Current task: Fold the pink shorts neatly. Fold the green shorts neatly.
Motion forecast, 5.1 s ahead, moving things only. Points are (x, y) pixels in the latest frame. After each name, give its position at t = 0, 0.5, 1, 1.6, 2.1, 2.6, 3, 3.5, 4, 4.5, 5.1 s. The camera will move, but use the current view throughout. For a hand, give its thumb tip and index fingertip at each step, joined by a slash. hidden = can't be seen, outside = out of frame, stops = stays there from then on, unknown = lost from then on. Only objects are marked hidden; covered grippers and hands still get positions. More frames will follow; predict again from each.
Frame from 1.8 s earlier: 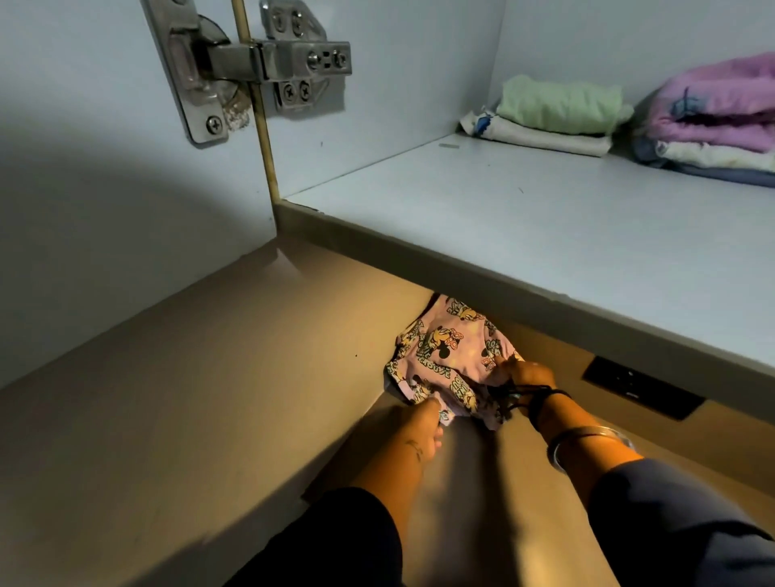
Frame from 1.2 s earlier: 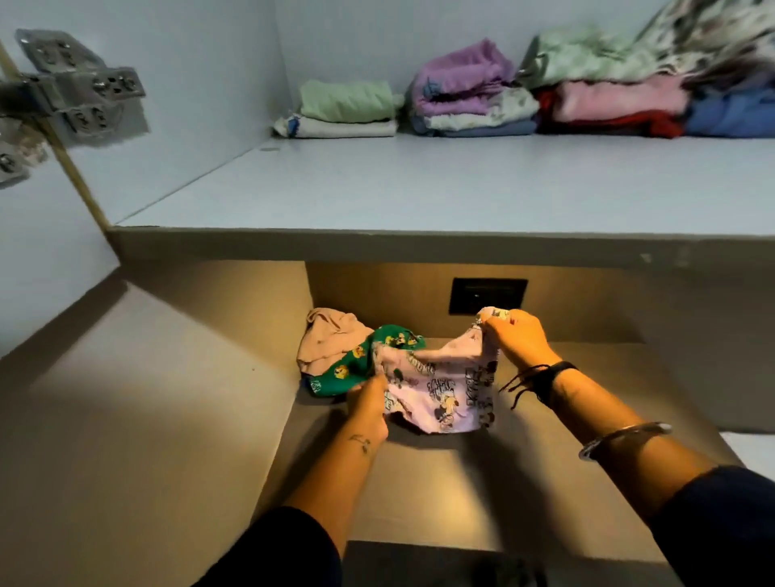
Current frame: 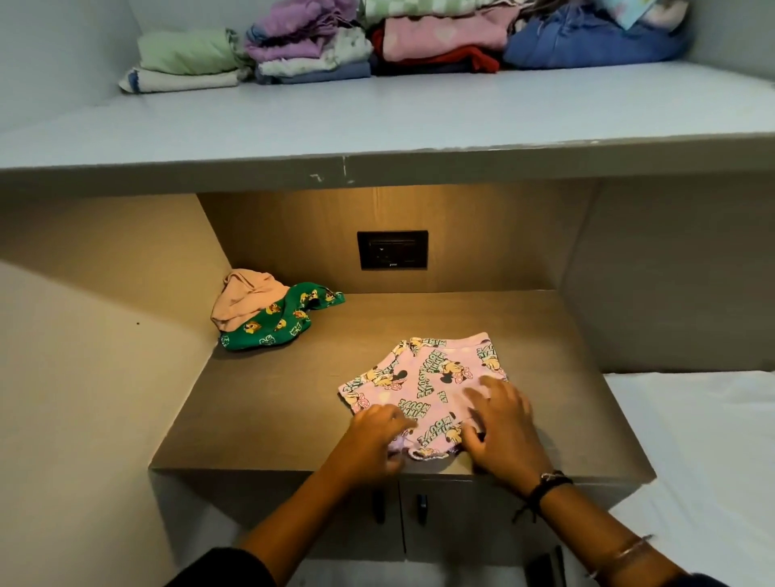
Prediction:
pink cartoon-print shorts: (430, 387) (438, 393) (460, 391) (485, 408) (473, 405) (463, 389) (464, 396) (459, 398) (533, 384) (564, 397) (552, 392)
left hand: (408, 449)/(417, 420) (367, 379)/(346, 390) (410, 325)/(407, 332) (465, 404)/(478, 394) (444, 471)/(461, 420) (443, 380)/(449, 379) (434, 390)/(432, 375) (444, 416)/(444, 418) (525, 382)/(519, 377) (554, 408)/(554, 398) (350, 351)/(351, 330)
right hand: (464, 423)/(464, 389) (408, 480)/(405, 471) (443, 421)/(446, 426) (504, 459)/(522, 471) (499, 434)/(488, 425) (490, 411)/(488, 403) (493, 403)/(502, 414) (462, 404)/(483, 385) (534, 385)/(542, 391) (582, 422)/(576, 409) (445, 368)/(447, 363)

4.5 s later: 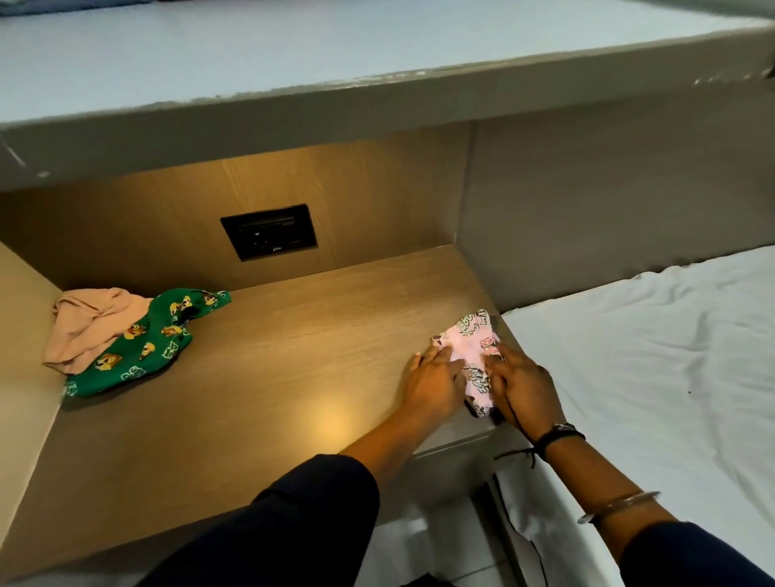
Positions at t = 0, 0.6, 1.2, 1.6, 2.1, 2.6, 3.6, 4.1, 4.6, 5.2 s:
green cartoon-print shorts: (145, 344) (145, 344) (174, 342) (205, 380) (247, 395) (256, 358) (283, 381) (284, 422) (279, 368) (278, 330)
left hand: (464, 370)/(464, 358) (239, 363)/(237, 337) (146, 404)/(148, 393) (150, 434)/(142, 420) (184, 433)/(180, 426) (241, 308)/(222, 326) (187, 273)/(175, 301) (264, 298)/(267, 336) (237, 266)/(244, 288) (165, 280)/(179, 292)
right hand: (491, 377)/(485, 363) (349, 358)/(352, 351) (154, 356)/(175, 345) (210, 374)/(202, 372) (246, 371)/(266, 354) (197, 389)/(270, 329) (290, 260)/(307, 285) (261, 341)/(266, 347) (233, 394)/(295, 324) (350, 348)/(347, 326)

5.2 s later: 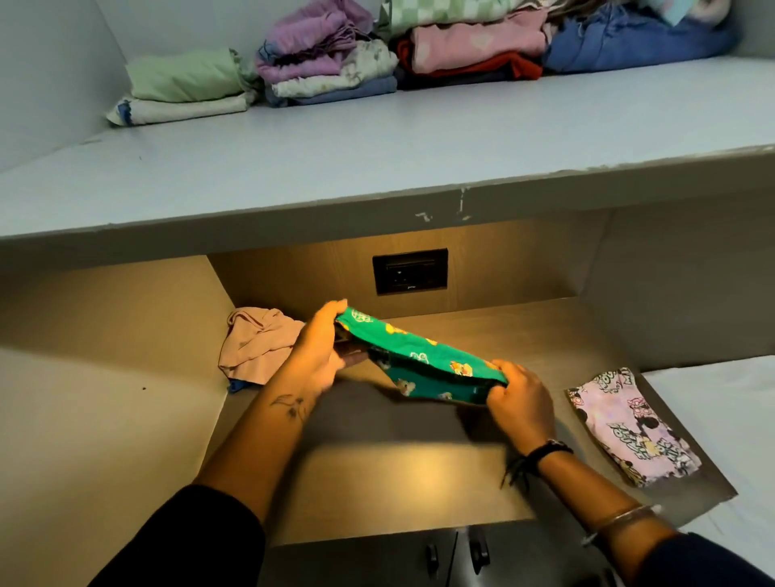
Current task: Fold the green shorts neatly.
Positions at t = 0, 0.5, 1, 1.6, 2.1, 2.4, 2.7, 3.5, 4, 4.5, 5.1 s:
green cartoon-print shorts: (421, 361) (435, 412) (441, 419) (444, 419) (478, 414) (494, 418) (525, 415) (521, 410) (479, 441) (486, 438) (486, 436)
left hand: (350, 304)/(360, 316) (362, 418)/(364, 423) (363, 426)/(360, 427) (363, 429)/(370, 447) (409, 383)/(406, 403) (491, 356)/(487, 370) (486, 388)/(483, 392) (437, 430)/(468, 412) (444, 452)/(453, 443) (463, 421)/(453, 421) (453, 427)/(435, 433)
right hand: (500, 387)/(491, 365) (518, 442)/(505, 412) (516, 420)/(533, 412) (352, 468)/(367, 455) (410, 420)/(411, 415) (521, 401)/(513, 406) (546, 412)/(541, 416) (492, 480)/(491, 463) (509, 439)/(504, 455) (526, 419)/(523, 432) (484, 445)/(495, 419)

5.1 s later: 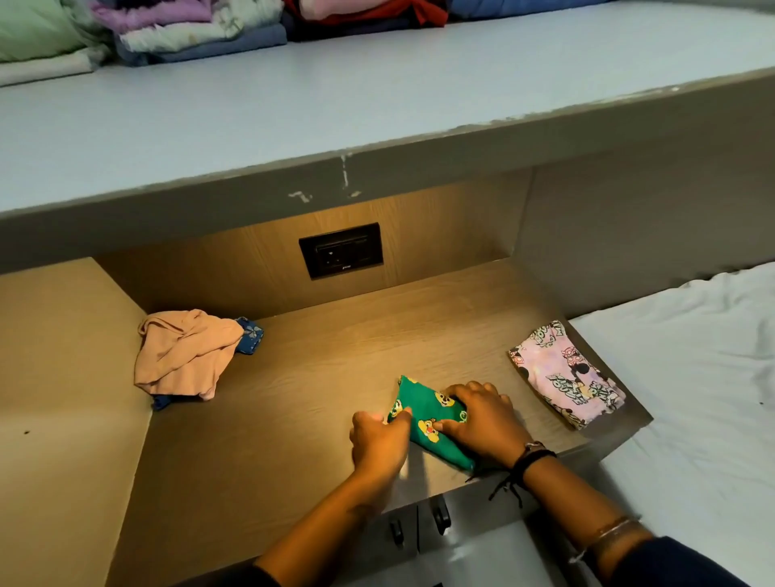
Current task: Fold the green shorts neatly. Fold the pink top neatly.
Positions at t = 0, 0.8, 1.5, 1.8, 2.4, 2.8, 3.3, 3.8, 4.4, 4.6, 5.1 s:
green cartoon-print shorts: (430, 421) (541, 348) hidden hidden hidden hidden (560, 355) stops
light pink top: (185, 353) (185, 353) (185, 353) (185, 353) (185, 353) (193, 351) (287, 395) (355, 430) (362, 438) (354, 444) (323, 369)
left hand: (403, 409)/(385, 418) (524, 361)/(533, 359) unknown
right hand: (434, 421)/(443, 393) (538, 349)/(538, 339) unknown

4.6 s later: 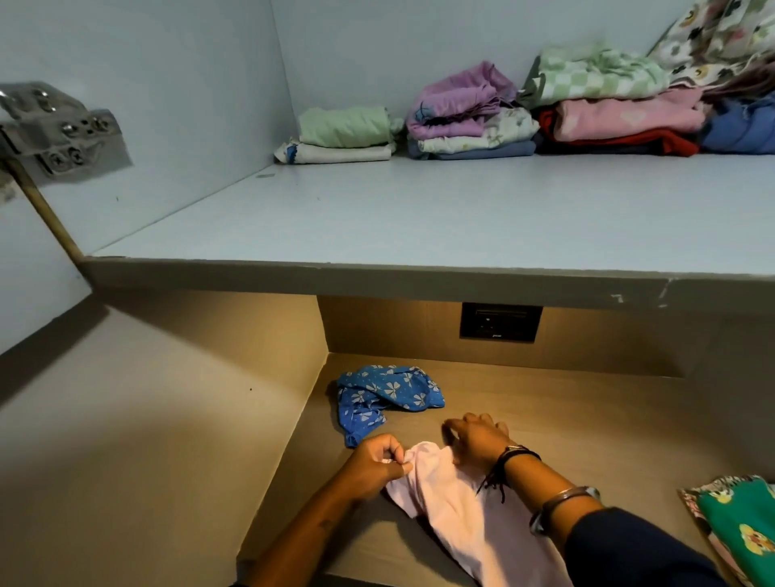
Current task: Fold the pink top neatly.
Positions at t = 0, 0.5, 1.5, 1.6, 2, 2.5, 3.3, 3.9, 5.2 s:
light pink top: (472, 514) (465, 426) (530, 500) (534, 504) (534, 392) (529, 457) (511, 462) (519, 463) (566, 485)
left hand: (401, 473)/(398, 466) (393, 374)/(397, 375) unknown
right hand: (454, 445)/(443, 431) (536, 376)/(544, 378) (636, 572)/(653, 559) (644, 507)/(644, 515) (689, 313)/(682, 336) (658, 509)/(661, 523) (595, 431)/(613, 410) (432, 530)/(438, 522) (626, 492)/(615, 486)

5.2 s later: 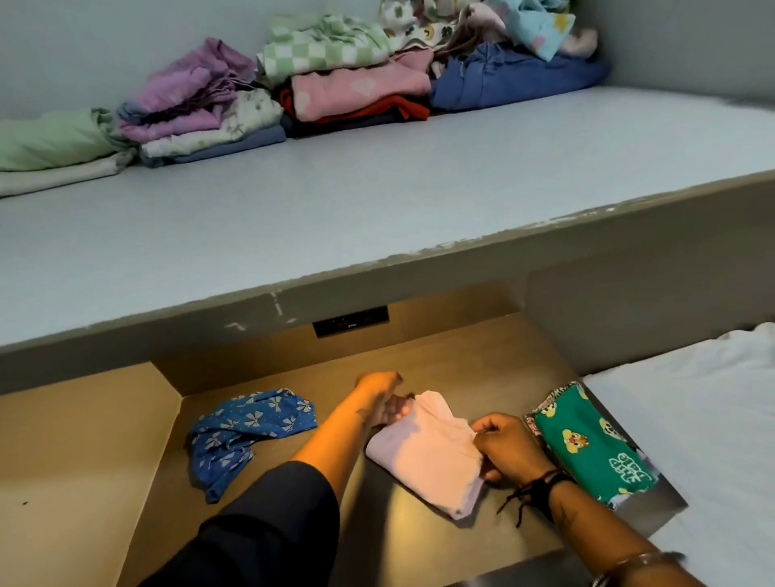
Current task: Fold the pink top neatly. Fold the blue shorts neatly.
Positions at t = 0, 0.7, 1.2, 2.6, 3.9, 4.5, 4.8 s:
light pink top: (430, 454) (443, 446) (422, 486) (440, 469) (585, 422) hidden hidden
left hand: (401, 386)/(406, 398) (394, 465)/(405, 453) (399, 450)/(399, 453) (443, 440)/(436, 447) (542, 452)/(547, 420) (231, 456)/(212, 421) (221, 459)/(204, 417)
right hand: (479, 439)/(470, 437) (443, 573)/(438, 520) (460, 502)/(447, 496) (441, 458)/(447, 455) (595, 443)/(587, 430) (305, 453)/(305, 424) (278, 438)/(281, 428)

